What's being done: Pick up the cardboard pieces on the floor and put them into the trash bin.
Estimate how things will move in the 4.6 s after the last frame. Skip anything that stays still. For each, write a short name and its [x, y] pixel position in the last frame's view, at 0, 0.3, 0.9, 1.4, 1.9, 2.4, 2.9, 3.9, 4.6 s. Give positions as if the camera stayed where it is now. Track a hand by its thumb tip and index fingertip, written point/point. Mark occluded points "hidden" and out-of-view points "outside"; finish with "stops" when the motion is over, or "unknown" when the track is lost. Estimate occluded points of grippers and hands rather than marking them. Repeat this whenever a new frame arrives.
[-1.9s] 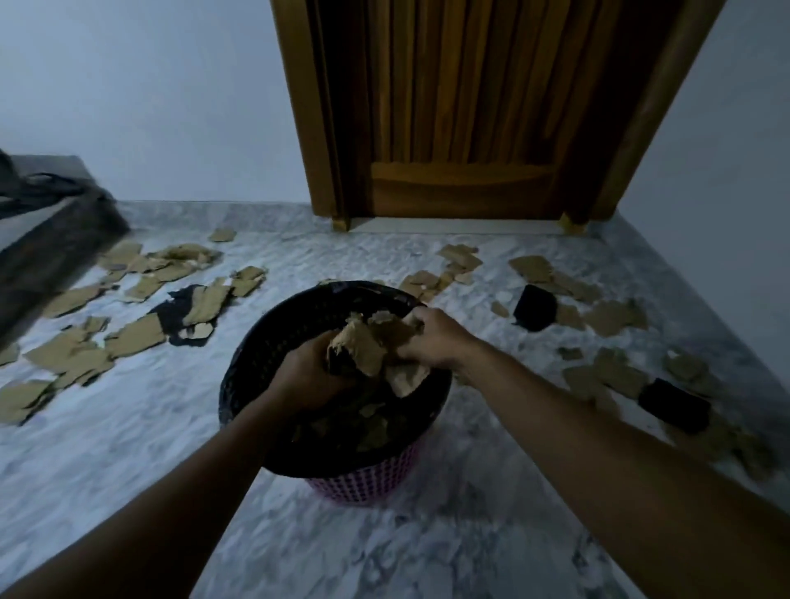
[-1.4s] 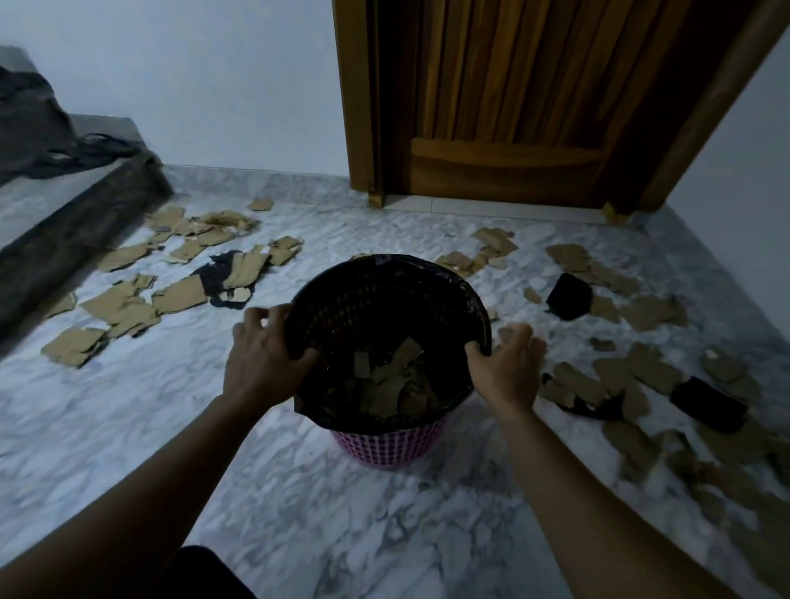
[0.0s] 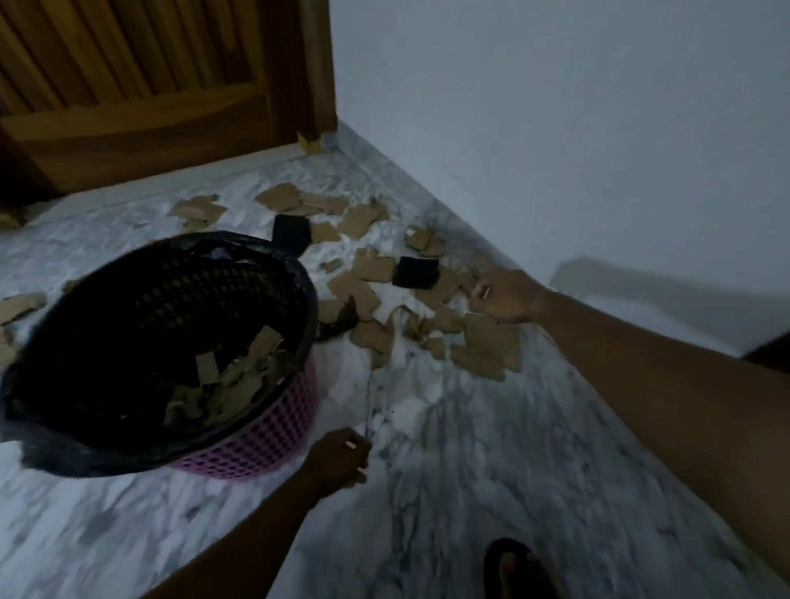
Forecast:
cardboard scraps with black strip: [348, 319] [348, 319] [381, 330] [415, 331] [391, 338] [384, 322] [359, 314] [373, 301] [397, 343]
bunch of large cardboard scraps: [488, 346] [488, 346] [478, 355] [484, 371] [439, 343] [445, 325] [428, 293] [440, 284] [452, 322]
left hand: [364, 448]/[368, 457] [404, 368]/[380, 355] [443, 337]/[405, 317] [429, 334]/[422, 324] [391, 334]/[390, 335] [379, 300]/[380, 313] [398, 298]/[355, 291] [367, 288]/[369, 285] [399, 327]/[393, 327]
right hand: [476, 302]/[489, 318] [478, 359]/[494, 356] [482, 331]/[489, 335] [494, 349]/[501, 332] [447, 316]/[456, 314] [459, 312]/[462, 313] [433, 282]/[451, 282] [447, 283]/[449, 272] [458, 316]/[457, 304]

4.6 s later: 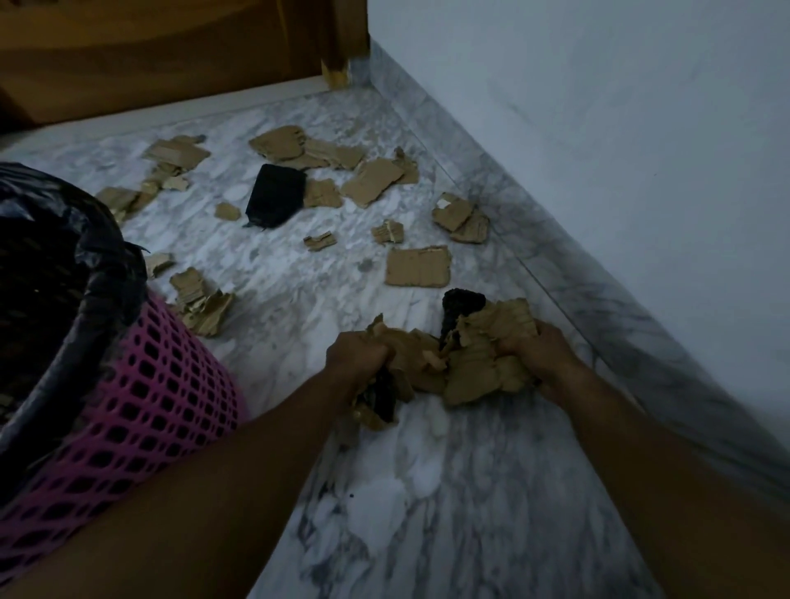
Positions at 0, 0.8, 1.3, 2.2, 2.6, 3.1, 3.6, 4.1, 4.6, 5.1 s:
pink trash bin with black liner: [93, 364] [93, 364] [93, 364] [65, 357] [117, 352] stops
cardboard scraps with black strip: [395, 368] [204, 162] outside outside outside hidden hidden hidden hidden hidden
bunch of large cardboard scraps: [484, 348] [342, 103] outside outside outside hidden hidden hidden hidden hidden
small cardboard scraps: [320, 241] [320, 241] [320, 241] [320, 241] [320, 241] [320, 241] [320, 241] [355, 236] [389, 232] [384, 267]
rectangular cardboard piece: [417, 267] [417, 267] [417, 267] [417, 267] [417, 267] [417, 267] [417, 267] [403, 248] [425, 219] [410, 212]
left hand: [391, 352]/[382, 352] [117, 72]/[129, 110] outside outside outside [276, 65]/[262, 69] [372, 228]/[340, 217] [332, 254]/[335, 243] [397, 242]/[389, 231] [388, 270]/[380, 268]
right hand: [490, 346]/[492, 326] [336, 129]/[338, 73] outside [46, 249]/[106, 272] [222, 121]/[276, 156] [418, 178]/[435, 193] [417, 266]/[428, 252] [412, 283]/[425, 257] [437, 254]/[437, 253] [403, 244]/[424, 232]

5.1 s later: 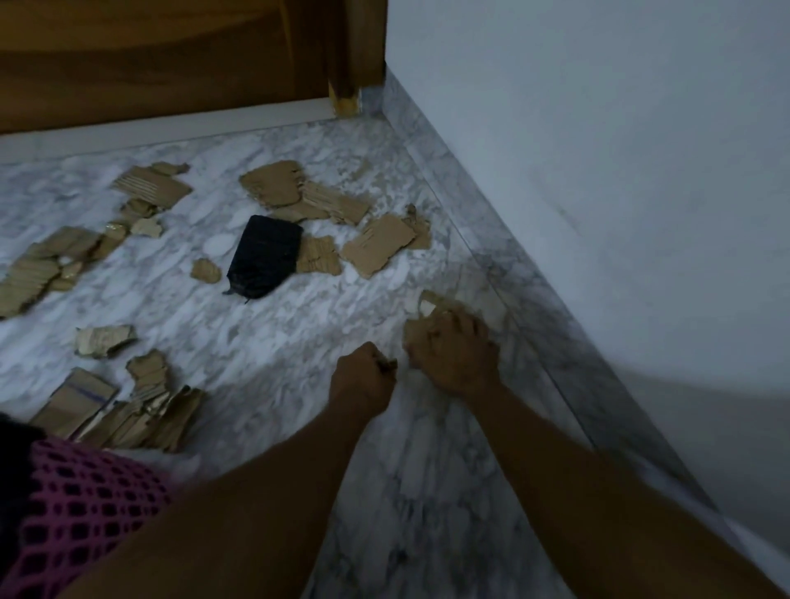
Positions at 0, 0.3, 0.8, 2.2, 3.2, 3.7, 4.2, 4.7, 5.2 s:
pink trash bin with black liner: [62, 500] [62, 500] [62, 500] [21, 525] [433, 321] [429, 329] [268, 365] stops
small cardboard scraps: [386, 366] [364, 395] [352, 462] hidden hidden hidden hidden hidden hidden
rectangular cardboard piece: [426, 331] [408, 390] [413, 480] hidden hidden hidden hidden hidden hidden
small bunch of corrugated scraps: [158, 401] [158, 401] [158, 401] [158, 401] [158, 401] [158, 401] [158, 401] [158, 401] [126, 407]
left hand: [390, 370]/[382, 367] [370, 394]/[359, 395] [362, 455]/[349, 456] unknown
right hand: [411, 345]/[435, 321] [410, 392]/[420, 376] [417, 481]/[427, 494] outside [598, 447]/[614, 442] [426, 372]/[543, 323] outside [128, 474]/[95, 386] [104, 423]/[107, 395]

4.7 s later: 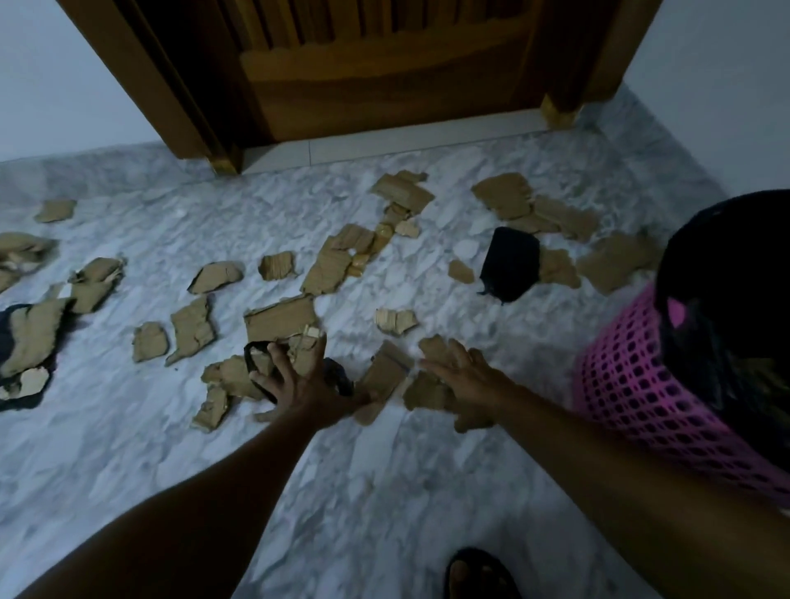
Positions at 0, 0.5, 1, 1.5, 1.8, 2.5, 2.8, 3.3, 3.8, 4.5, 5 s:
cardboard bunch with blue stripe and black plastic: [309, 358] [334, 349] [346, 337] [350, 326] [362, 323] [369, 327] [361, 321] [402, 276] [445, 234] [630, 97] outside
small bunch of corrugated scraps: [442, 383] [409, 375] [432, 322] [392, 316] [410, 310] [447, 273] [438, 280] [443, 298] [457, 301] [548, 221] outside
flat black piece: [510, 263] [510, 263] [510, 263] [510, 263] [510, 263] [510, 263] [510, 263] [507, 261] [490, 272] [580, 188] hidden
left hand: [367, 389]/[315, 333] [369, 375]/[357, 344] [383, 373]/[348, 316] [383, 370]/[357, 328] [381, 365]/[360, 319] [375, 347]/[361, 310] [375, 334]/[350, 327] [414, 287]/[396, 290] [459, 243]/[433, 245] [648, 111]/[601, 121] outside
right hand: [458, 430]/[423, 359] [411, 386]/[408, 365] [433, 328]/[438, 320] [387, 325]/[396, 314] [405, 315]/[403, 293] [444, 282]/[467, 257] [438, 288]/[447, 283] [450, 301]/[460, 305] [471, 304]/[475, 293] [578, 213]/[585, 216] outside

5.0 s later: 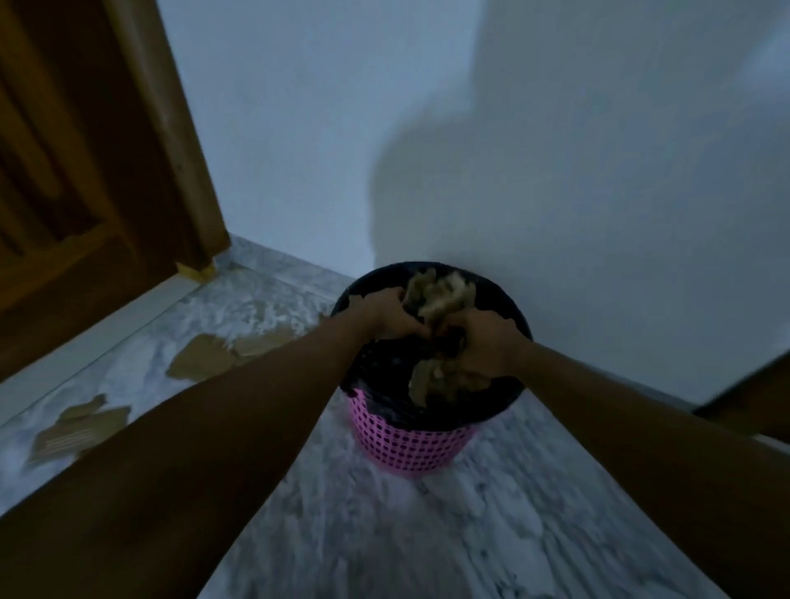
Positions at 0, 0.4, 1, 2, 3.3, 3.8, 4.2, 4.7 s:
cardboard bunch with blue stripe and black plastic: [434, 299] [426, 366] [426, 366] hidden hidden hidden hidden hidden
bunch of torn cardboard pieces: [201, 358] [201, 358] [201, 358] [191, 361] [144, 480] [150, 413] [205, 440] [200, 458]
stack of flat cardboard pieces: [326, 340] [326, 340] [326, 340] [323, 343] [279, 396] [274, 360] [270, 442] [272, 446]
left hand: [436, 337]/[412, 303] [392, 314]/[378, 281] [164, 377]/[154, 364] [253, 378]/[246, 351] [158, 455]/[127, 426] [154, 396]/[147, 389] [219, 430]/[194, 397] [209, 450]/[172, 438]
right hand: [430, 373]/[433, 340] [422, 320]/[425, 309] [222, 364]/[231, 361] [285, 355]/[314, 333] [275, 377]/[293, 383] [258, 347]/[267, 351] [257, 441]/[270, 424] [261, 437]/[270, 430]

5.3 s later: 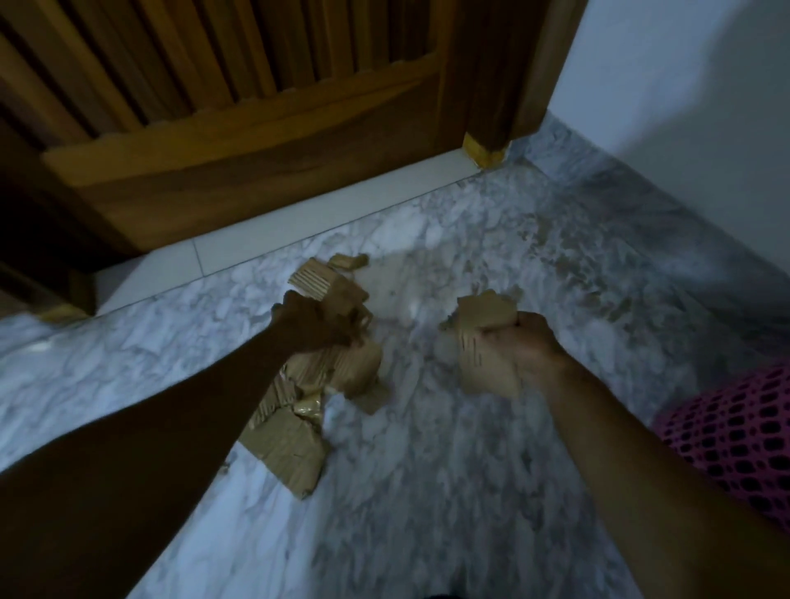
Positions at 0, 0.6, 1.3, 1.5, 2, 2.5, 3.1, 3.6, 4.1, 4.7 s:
bunch of torn cardboard pieces: [342, 346] [346, 375] [338, 370] [292, 355] [278, 441] [283, 450] [148, 406] [30, 574] [90, 538] [108, 527]
stack of flat cardboard pieces: [486, 343] [343, 274] [332, 268] [357, 243] [355, 331] [360, 381] [289, 393] [197, 466] [208, 435] [216, 436]
left hand: [362, 338]/[322, 322] [347, 370]/[323, 334] [339, 356]/[324, 336] [294, 345]/[282, 325] [284, 432]/[247, 366] [289, 437]/[267, 401] [159, 398]/[134, 383] [42, 568]/[41, 532] [101, 521]/[50, 524] [101, 520]/[51, 514]
right hand: [485, 335]/[482, 331] [327, 274]/[342, 266] [312, 264]/[338, 247] [344, 240]/[352, 230] [336, 327]/[344, 308] [341, 379]/[349, 353] [266, 397]/[276, 371] [164, 474]/[205, 411] [181, 448]/[211, 405] [193, 449]/[212, 407]

